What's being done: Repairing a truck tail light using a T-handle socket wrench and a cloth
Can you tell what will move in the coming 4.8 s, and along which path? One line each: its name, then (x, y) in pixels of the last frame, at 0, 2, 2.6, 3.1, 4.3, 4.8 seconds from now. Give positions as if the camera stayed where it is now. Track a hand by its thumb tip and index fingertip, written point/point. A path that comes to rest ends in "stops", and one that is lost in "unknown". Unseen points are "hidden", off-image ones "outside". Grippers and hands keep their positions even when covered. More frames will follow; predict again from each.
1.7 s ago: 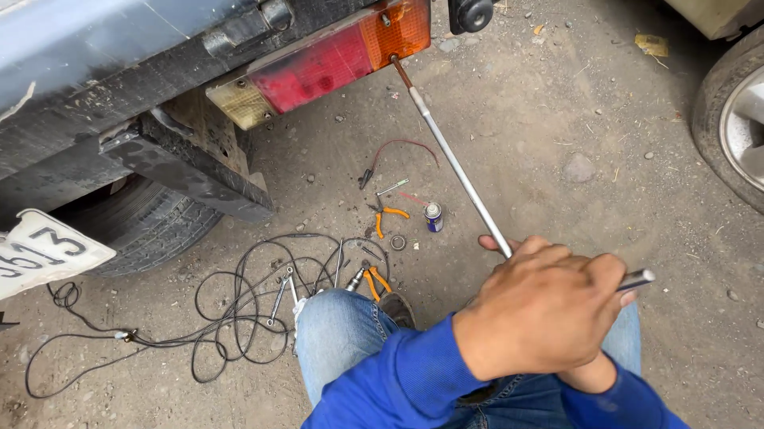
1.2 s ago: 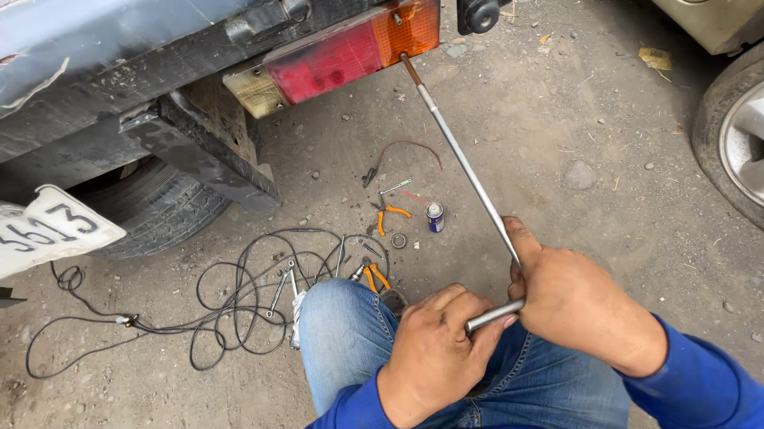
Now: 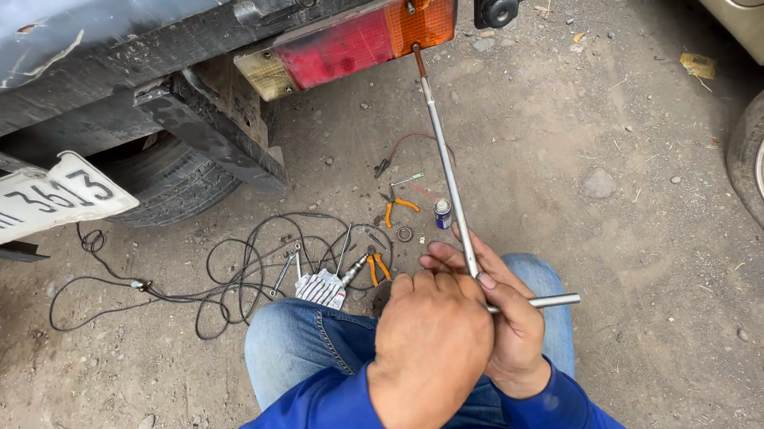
silver T-handle socket wrench: (451, 185) (477, 169) (491, 166) (486, 170) (465, 171) (465, 174)
left hand: (466, 304)/(456, 290) (519, 306)/(526, 306) (563, 321)/(541, 284) (519, 302)/(510, 303) (492, 305)/(489, 291) (521, 297)/(518, 278)
right hand: (486, 277)/(461, 228) (509, 277)/(484, 225) (538, 263)/(537, 208) (511, 294)/(530, 222) (514, 278)/(506, 262) (517, 277)/(496, 288)

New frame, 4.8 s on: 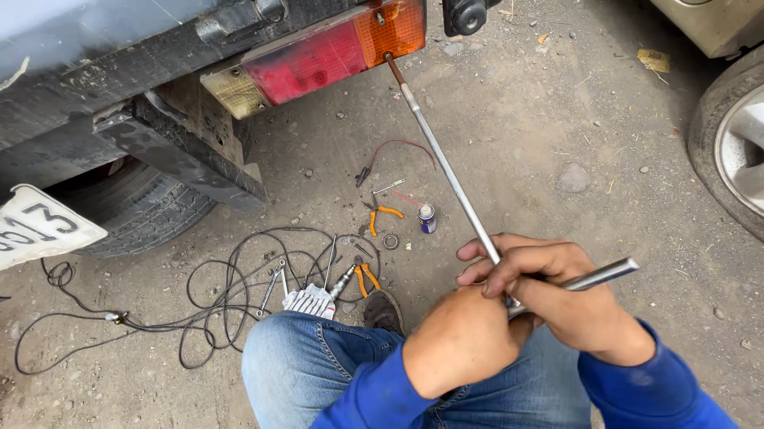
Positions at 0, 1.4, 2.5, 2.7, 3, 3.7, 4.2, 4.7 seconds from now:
left hand: (518, 303)/(514, 284) (511, 370)/(489, 364) (495, 302)/(486, 299) (531, 298)/(548, 282) (492, 309)/(486, 292) (495, 304)/(492, 297) (522, 308)/(534, 292) (535, 306)/(528, 270)
right hand: (513, 286)/(493, 298) (504, 308)/(470, 258) (513, 275)/(490, 229) (501, 283)/(454, 262) (500, 278)/(493, 258) (515, 282)/(512, 272) (518, 277)/(513, 285) (527, 271)/(538, 237)

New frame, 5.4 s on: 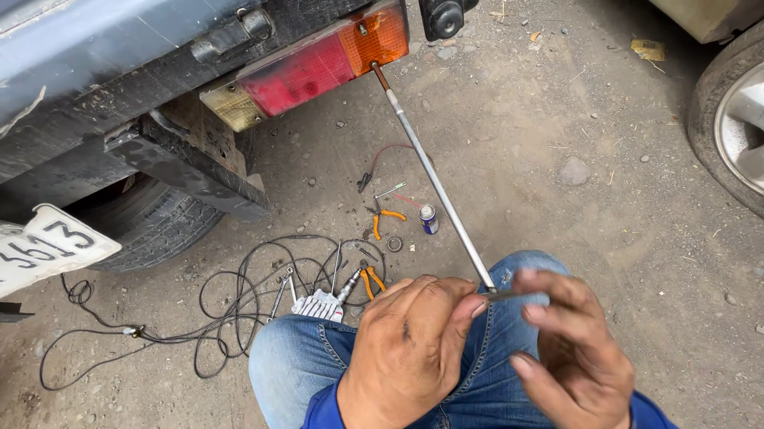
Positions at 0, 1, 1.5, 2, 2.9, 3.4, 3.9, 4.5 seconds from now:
left hand: (478, 302)/(471, 299) (479, 306)/(474, 305) (468, 303)/(470, 286) (515, 312)/(503, 294) (435, 154)/(454, 166) (422, 146)/(441, 163) (429, 155)/(450, 170) (416, 146)/(439, 163)
right hand: (525, 353)/(524, 308) (483, 279)/(463, 232) (495, 270)/(462, 224) (481, 300)/(455, 217) (470, 281)/(460, 215) (509, 282)/(447, 240) (496, 291)/(474, 220) (498, 307)/(459, 260)

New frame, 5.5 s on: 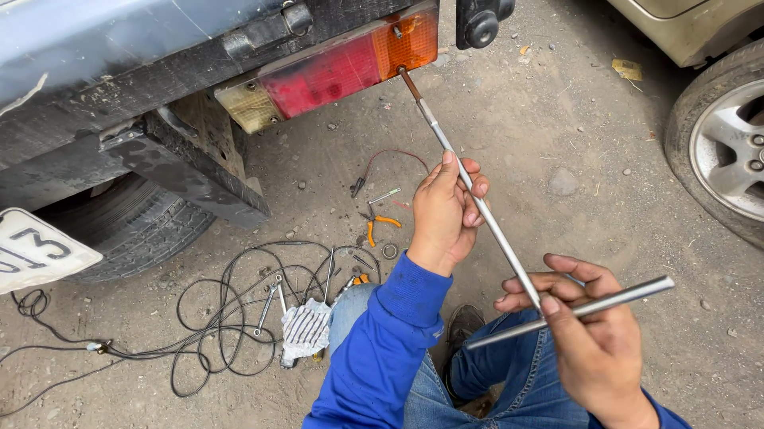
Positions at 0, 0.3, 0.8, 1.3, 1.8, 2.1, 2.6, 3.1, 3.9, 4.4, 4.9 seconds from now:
silver T-handle socket wrench: (476, 199) (483, 198) (484, 197) (477, 197) (483, 196) (481, 197) (485, 196) (479, 189) (485, 197) (401, 255) outside
left hand: (451, 152)/(478, 168) (449, 150)/(474, 167) (448, 147)/(475, 160) (445, 145)/(471, 158) (444, 143)/(471, 156) (447, 139)/(471, 154) (446, 143)/(471, 154) (401, 84)/(406, 81) (424, 82)/(419, 77) (331, 172)/(352, 174) outside
right hand: (552, 308)/(534, 269) (541, 362)/(544, 333) (535, 317)/(514, 306) (556, 323)/(562, 281) (568, 339)/(561, 287) (533, 341)/(525, 343) (543, 314)/(545, 287) (534, 298)/(541, 268) (536, 312)/(550, 282) (472, 360)/(472, 327) (443, 296)/(440, 272)

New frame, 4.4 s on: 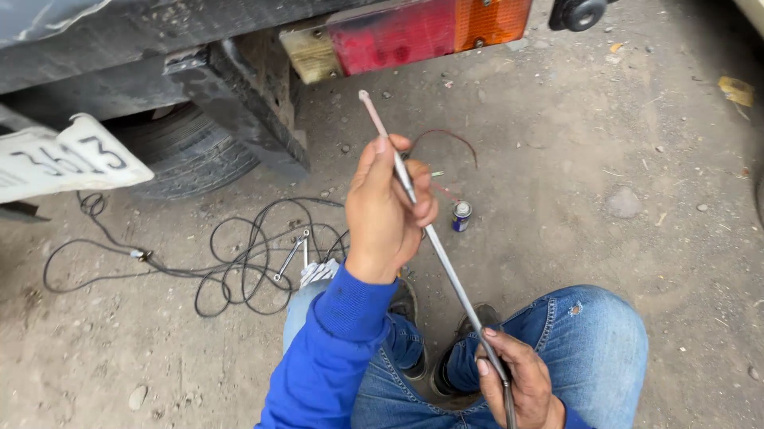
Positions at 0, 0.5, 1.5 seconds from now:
silver T-handle socket wrench: (434, 242) outside (307, 260)
left hand: (382, 141)/(404, 147) outside (342, 238)/(338, 234)
right hand: (482, 364)/(490, 333) (467, 293)/(470, 269) (430, 301)/(425, 287)

